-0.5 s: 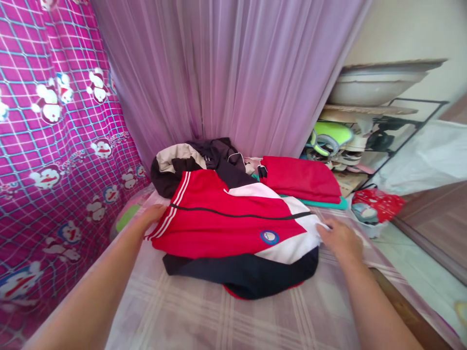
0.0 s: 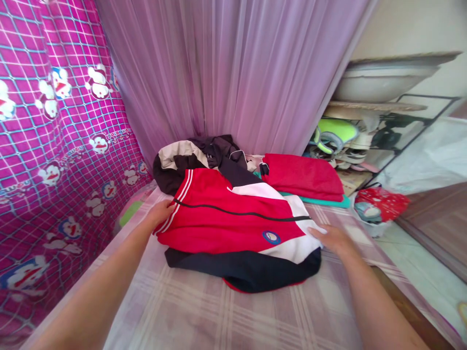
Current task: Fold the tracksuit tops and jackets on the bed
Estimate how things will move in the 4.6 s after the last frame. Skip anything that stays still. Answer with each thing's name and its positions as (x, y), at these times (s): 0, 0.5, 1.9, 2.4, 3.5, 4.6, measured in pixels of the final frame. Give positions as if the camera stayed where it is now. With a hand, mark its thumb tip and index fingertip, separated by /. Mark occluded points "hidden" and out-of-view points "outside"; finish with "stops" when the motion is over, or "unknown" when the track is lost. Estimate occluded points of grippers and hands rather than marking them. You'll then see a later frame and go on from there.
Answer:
right hand: (310, 225)/(316, 226) (279, 237)/(274, 234) (285, 247)/(279, 253) (270, 267)/(260, 248) (281, 251)/(284, 255) (267, 217)/(269, 206)

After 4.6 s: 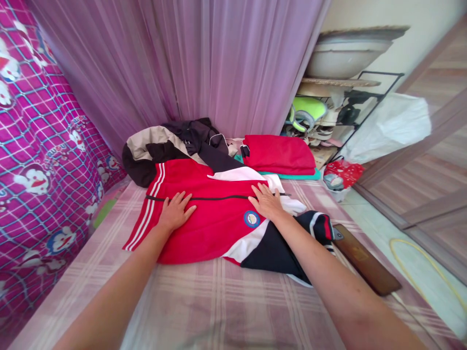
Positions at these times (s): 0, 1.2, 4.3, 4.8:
left hand: (194, 206)/(192, 194) (172, 245)/(178, 236) (149, 184)/(148, 189) unknown
right hand: (249, 197)/(250, 186) (267, 249)/(259, 248) (272, 171)/(276, 170) (285, 199)/(287, 195)

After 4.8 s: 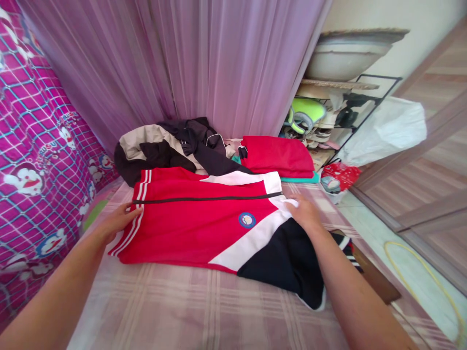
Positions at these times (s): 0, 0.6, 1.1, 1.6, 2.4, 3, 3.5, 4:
right hand: (283, 203)/(285, 199) (256, 237)/(251, 224) (257, 236)/(252, 224) (249, 251)/(243, 241) (246, 227)/(243, 216) (255, 205)/(253, 200) (230, 174)/(234, 163) (239, 165)/(241, 155)

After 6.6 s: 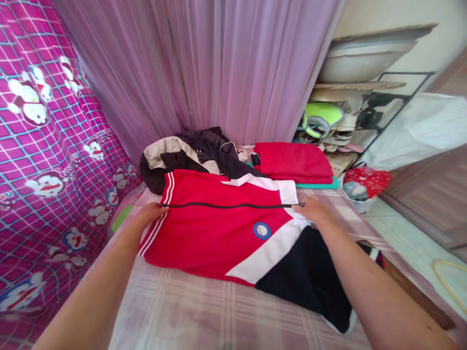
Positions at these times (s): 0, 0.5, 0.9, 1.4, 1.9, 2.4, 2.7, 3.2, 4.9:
right hand: (293, 206)/(299, 207) (293, 202)/(301, 202) (285, 203)/(286, 196) (248, 232)/(246, 215) (256, 239)/(253, 223) (377, 253)/(356, 241) (383, 234)/(365, 222) (330, 279)/(311, 269) (304, 251)/(313, 259)

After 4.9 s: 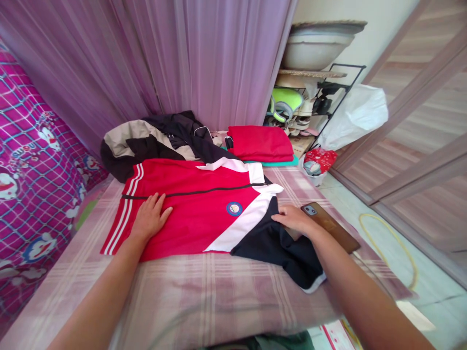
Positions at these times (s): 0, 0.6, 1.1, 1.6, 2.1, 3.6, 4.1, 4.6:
left hand: (169, 208)/(164, 195) (170, 210)/(172, 203) (164, 204)/(164, 199) (137, 181)/(139, 178) (194, 163)/(194, 162) unknown
right hand: (271, 217)/(277, 223) (229, 204)/(227, 191) (231, 208)/(230, 197) (232, 207)/(230, 197) (233, 209)/(229, 198) (233, 206)/(231, 197) (235, 206)/(234, 197) (265, 188)/(268, 181)

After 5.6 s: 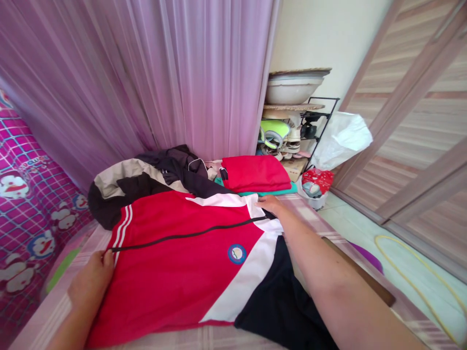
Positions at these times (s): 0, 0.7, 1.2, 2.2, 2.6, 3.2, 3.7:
red, white and navy tracksuit top: (193, 255) (194, 254) (196, 250) (197, 255) (195, 258) (192, 264) (193, 259)
left hand: (111, 251)/(105, 258) (113, 250)/(105, 260) (113, 251)/(107, 261) (114, 254)/(106, 248) (141, 349)/(147, 319) outside (165, 295)/(167, 272)
right hand: (255, 205)/(256, 206) (250, 216)/(247, 205) (232, 251)/(230, 233) (225, 298)/(217, 283) (231, 318)/(230, 314) (227, 329)/(231, 341) (230, 274)/(228, 251)

